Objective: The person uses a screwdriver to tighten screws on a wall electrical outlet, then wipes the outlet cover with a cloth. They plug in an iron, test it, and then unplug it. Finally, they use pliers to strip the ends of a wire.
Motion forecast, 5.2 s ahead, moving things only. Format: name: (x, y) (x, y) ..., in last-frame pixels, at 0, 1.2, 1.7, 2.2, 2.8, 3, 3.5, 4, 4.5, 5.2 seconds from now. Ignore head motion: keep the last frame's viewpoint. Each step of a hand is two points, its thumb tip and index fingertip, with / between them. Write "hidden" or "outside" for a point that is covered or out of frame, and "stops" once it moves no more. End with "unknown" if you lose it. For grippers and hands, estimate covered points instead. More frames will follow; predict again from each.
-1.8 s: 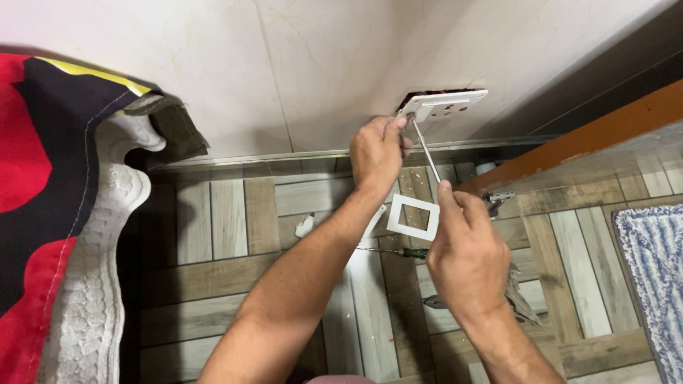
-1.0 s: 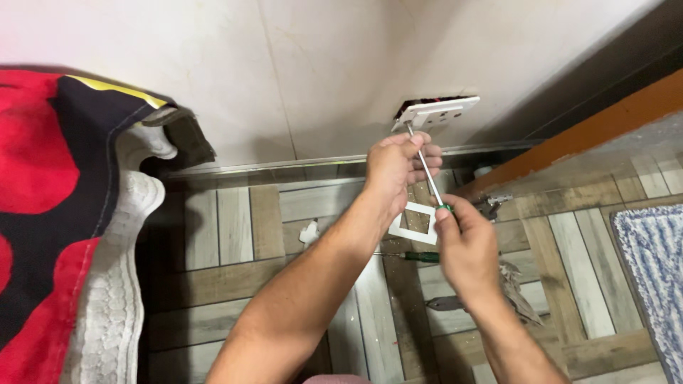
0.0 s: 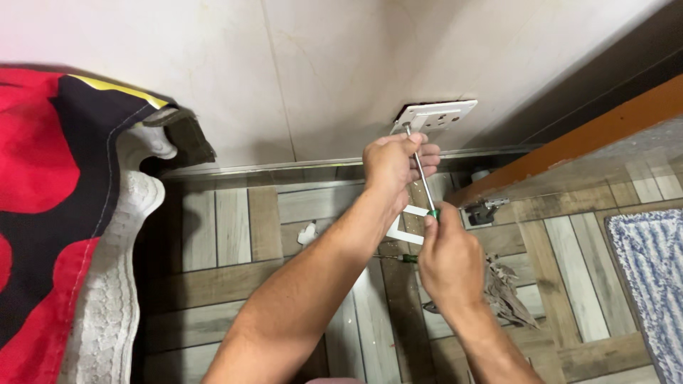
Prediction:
green-handled long screwdriver: (429, 199) (428, 203) (427, 193) (432, 194) (424, 197) (419, 199) stops
left hand: (415, 135)/(423, 139) (391, 130)/(391, 130) (389, 130)/(388, 128) (387, 134)/(393, 142) (413, 149)/(422, 161) (412, 148)/(421, 159) (416, 146)/(420, 158) (395, 142)/(409, 104) (398, 138)/(413, 107) (393, 135)/(411, 108)
right hand: (429, 216)/(428, 208) (436, 216)/(419, 207) (436, 209)/(437, 183) (449, 202)/(430, 196) (434, 208)/(419, 205) (437, 213)/(425, 207) (436, 213)/(411, 211) (411, 225)/(420, 205) (422, 223)/(410, 215) (427, 220)/(415, 207)

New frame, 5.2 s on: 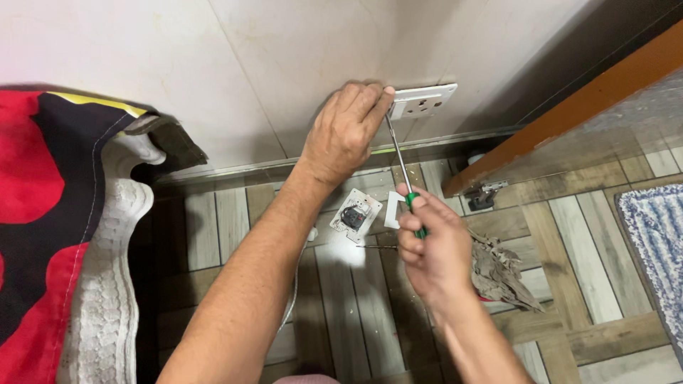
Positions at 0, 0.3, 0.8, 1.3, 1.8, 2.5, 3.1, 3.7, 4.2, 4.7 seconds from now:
green-handled long screwdriver: (408, 185) (410, 184) (407, 183) (402, 185) (405, 184) (407, 181) (402, 181) (453, 183) (463, 179) (462, 176)
left hand: (373, 117)/(387, 87) (373, 116)/(385, 86) (374, 118)/(387, 88) (370, 117)/(386, 86) (371, 118)/(389, 86) (368, 119)/(386, 87) (367, 119)/(385, 87) (344, 131)/(363, 94) (364, 139)/(368, 104) (366, 144)/(368, 104)
right hand: (416, 201)/(404, 189) (413, 206)/(416, 187) (416, 202)/(401, 194) (412, 199)/(396, 193) (405, 198)/(403, 184) (409, 194)/(407, 178) (410, 192)/(407, 178) (444, 210)/(450, 180) (466, 199)/(470, 176) (463, 194)/(467, 172)

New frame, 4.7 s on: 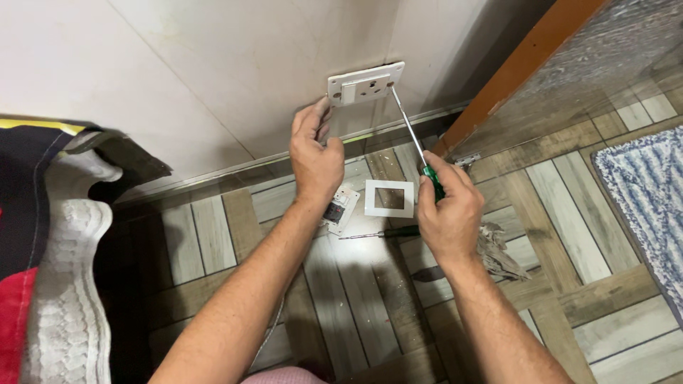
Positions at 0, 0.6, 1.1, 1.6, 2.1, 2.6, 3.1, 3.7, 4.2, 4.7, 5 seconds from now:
left hand: (329, 137)/(326, 98) (329, 138)/(326, 96) (329, 137)/(326, 97) (330, 137)/(326, 97) (330, 138)/(326, 98) (328, 140)/(324, 98) (330, 138)/(323, 98) (334, 137)/(326, 101) (404, 121)/(414, 116) (407, 108)/(415, 111) (406, 109)/(414, 112)
right hand: (426, 176)/(427, 154) (427, 175)/(427, 152) (427, 176)/(428, 153) (428, 178)/(429, 152) (427, 178)/(428, 153) (421, 176)/(423, 152) (427, 170)/(418, 152) (426, 163)/(412, 164) (426, 156)/(420, 165) (437, 158)/(423, 162) (428, 162)/(410, 168)

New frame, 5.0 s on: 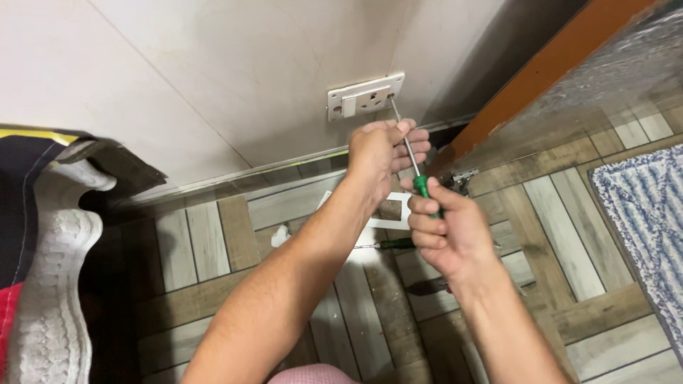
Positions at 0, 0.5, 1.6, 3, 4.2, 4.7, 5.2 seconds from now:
green-handled long screwdriver: (415, 167) (417, 164) (417, 170) (373, 174) stops
left hand: (403, 123)/(412, 126) (405, 125)/(416, 129) (381, 131)/(389, 127) (335, 141)/(331, 120) stops
right hand: (426, 177)/(408, 183) (429, 178)/(406, 181) (422, 188)/(410, 186) (386, 212)/(374, 179) stops

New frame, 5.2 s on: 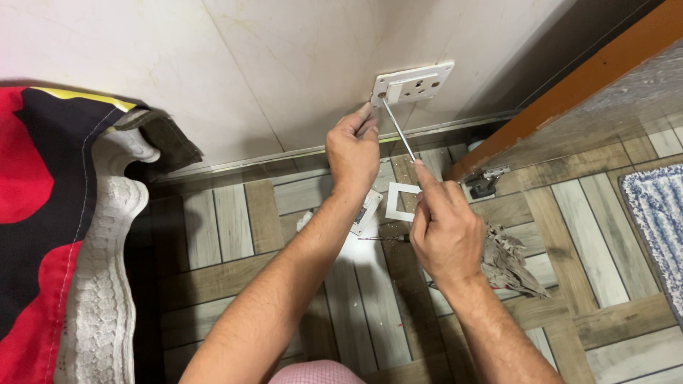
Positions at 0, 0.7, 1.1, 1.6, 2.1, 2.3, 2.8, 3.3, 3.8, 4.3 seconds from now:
left hand: (372, 127)/(368, 104) (371, 128)/(367, 104) (370, 128)/(368, 104) (371, 128)/(368, 103) (370, 128)/(366, 103) (374, 128)/(369, 105) (368, 119)/(370, 92) (372, 88)/(390, 65) (370, 79)/(388, 61) (377, 120)/(380, 110)
right hand: (427, 198)/(418, 164) (426, 197)/(418, 162) (426, 197)/(417, 162) (425, 198)/(417, 165) (422, 195)/(418, 160) (409, 185)/(407, 152) (406, 196)/(410, 167) (406, 182)/(406, 165) (401, 180)/(406, 169) (410, 178)/(408, 172)

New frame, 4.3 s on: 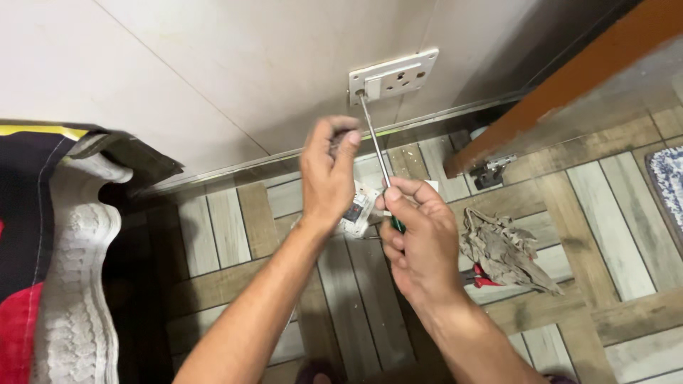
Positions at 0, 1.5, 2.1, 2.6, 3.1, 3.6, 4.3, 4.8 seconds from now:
left hand: (355, 129)/(358, 117) (350, 135)/(347, 102) stops
right hand: (393, 191)/(392, 184) (393, 200)/(400, 196) (393, 201)/(396, 179) (407, 193)/(401, 175) (411, 190)/(394, 170) (395, 194)/(394, 166) (392, 190)/(386, 168) (395, 190)/(385, 167)

